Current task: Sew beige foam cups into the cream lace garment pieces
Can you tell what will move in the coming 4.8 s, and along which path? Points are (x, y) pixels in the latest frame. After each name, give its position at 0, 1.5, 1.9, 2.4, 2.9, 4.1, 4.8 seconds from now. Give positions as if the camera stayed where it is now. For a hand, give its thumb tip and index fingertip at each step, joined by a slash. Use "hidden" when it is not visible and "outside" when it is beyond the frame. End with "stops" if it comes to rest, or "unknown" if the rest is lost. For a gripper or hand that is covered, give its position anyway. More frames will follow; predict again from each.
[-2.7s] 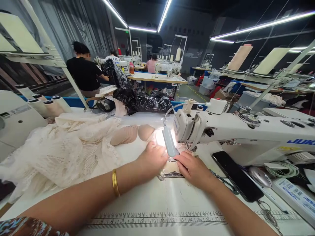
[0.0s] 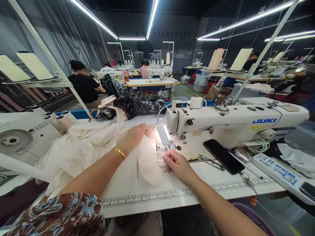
cream lace garment piece: (152, 165) (155, 176) (152, 186) (156, 162) (163, 159) (165, 156) (159, 140)
beige foam cup: hidden (153, 168) (148, 175) (156, 159) (164, 155) (166, 154) (159, 138)
left hand: (143, 134)/(144, 128) (145, 155)/(150, 153) (151, 154)/(151, 141) (146, 158)/(142, 160) (157, 157)/(159, 161) (166, 151)/(163, 156) (166, 147)/(166, 149)
right hand: (163, 155)/(166, 162) (171, 151)/(164, 160) (162, 171)/(159, 173) (170, 158)/(164, 163) (174, 154)/(167, 158) (177, 153)/(170, 155) (179, 152)/(171, 152)

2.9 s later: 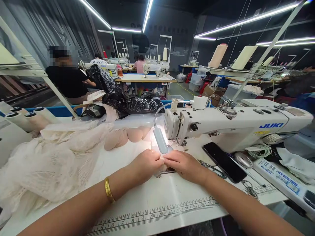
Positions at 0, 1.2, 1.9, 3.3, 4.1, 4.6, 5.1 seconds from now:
cream lace garment piece: (160, 167) (162, 163) (156, 144) (154, 139) (149, 200) (154, 198) (153, 191)
beige foam cup: (160, 162) (163, 160) (155, 141) (153, 137) (151, 211) (157, 194) (159, 193)
left hand: (153, 164)/(155, 169) (163, 157)/(160, 164) (164, 152)/(164, 155) (160, 147)/(160, 152) (158, 206)/(159, 186) (143, 169)/(149, 175) (151, 172)/(153, 173)
right hand: (172, 161)/(164, 165) (176, 159)/(167, 161) (178, 158)/(169, 158) (178, 158)/(170, 160) (159, 192)/(153, 175) (163, 199)/(171, 165) (166, 197)/(171, 167)

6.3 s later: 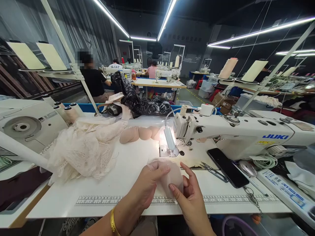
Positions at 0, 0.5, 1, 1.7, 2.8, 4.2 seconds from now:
cream lace garment piece: (167, 178) (170, 196) (177, 179) (177, 174) (174, 166) (171, 158)
beige foam cup: (171, 177) (173, 178) (174, 165) (173, 161) (171, 157) (169, 157)
left hand: (170, 164)/(171, 167) (162, 182)/(161, 190) (164, 171)/(167, 176) (163, 167)/(163, 172) (162, 158)/(166, 163) (166, 174)/(163, 163)
right hand: (173, 181)/(180, 162) (178, 163)/(175, 170) (182, 157)/(175, 160) (182, 156)/(173, 155) (185, 157)/(178, 160) (183, 157)/(177, 158)

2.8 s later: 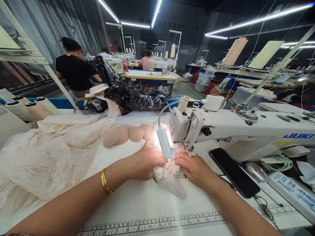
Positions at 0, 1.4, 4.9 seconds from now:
cream lace garment piece: (170, 176) (167, 165) (166, 162)
beige foam cup: (167, 164) (165, 163) (163, 158)
left hand: (155, 167)/(160, 173) (160, 188)/(156, 173) (162, 168)/(159, 174)
right hand: (184, 163)/(175, 167) (181, 162)/(174, 164) (179, 168)/(174, 174)

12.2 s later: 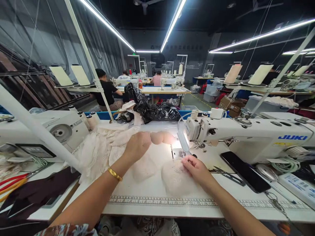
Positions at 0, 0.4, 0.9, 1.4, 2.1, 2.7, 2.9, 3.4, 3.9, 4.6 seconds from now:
cream lace garment piece: (176, 177) (177, 177) (177, 176) (178, 157) (180, 161) (182, 162) (183, 162) (183, 161) (181, 160) (180, 161)
left hand: (149, 143)/(148, 137) (139, 134)/(140, 134) (177, 159)/(175, 155) (165, 151)/(164, 153) (175, 161)/(174, 166) (180, 161)/(178, 166) (179, 161)/(179, 166) (183, 157)/(185, 160) (183, 155)/(182, 158) (176, 158)/(180, 159)
right hand: (183, 160)/(185, 167) (183, 159)/(184, 165) (182, 160)/(182, 164) (189, 158)/(185, 160) (192, 161)/(185, 163) (193, 162)/(186, 165) (193, 161)/(186, 165) (192, 160)/(186, 159) (192, 159)/(187, 160) (185, 158)/(182, 154)

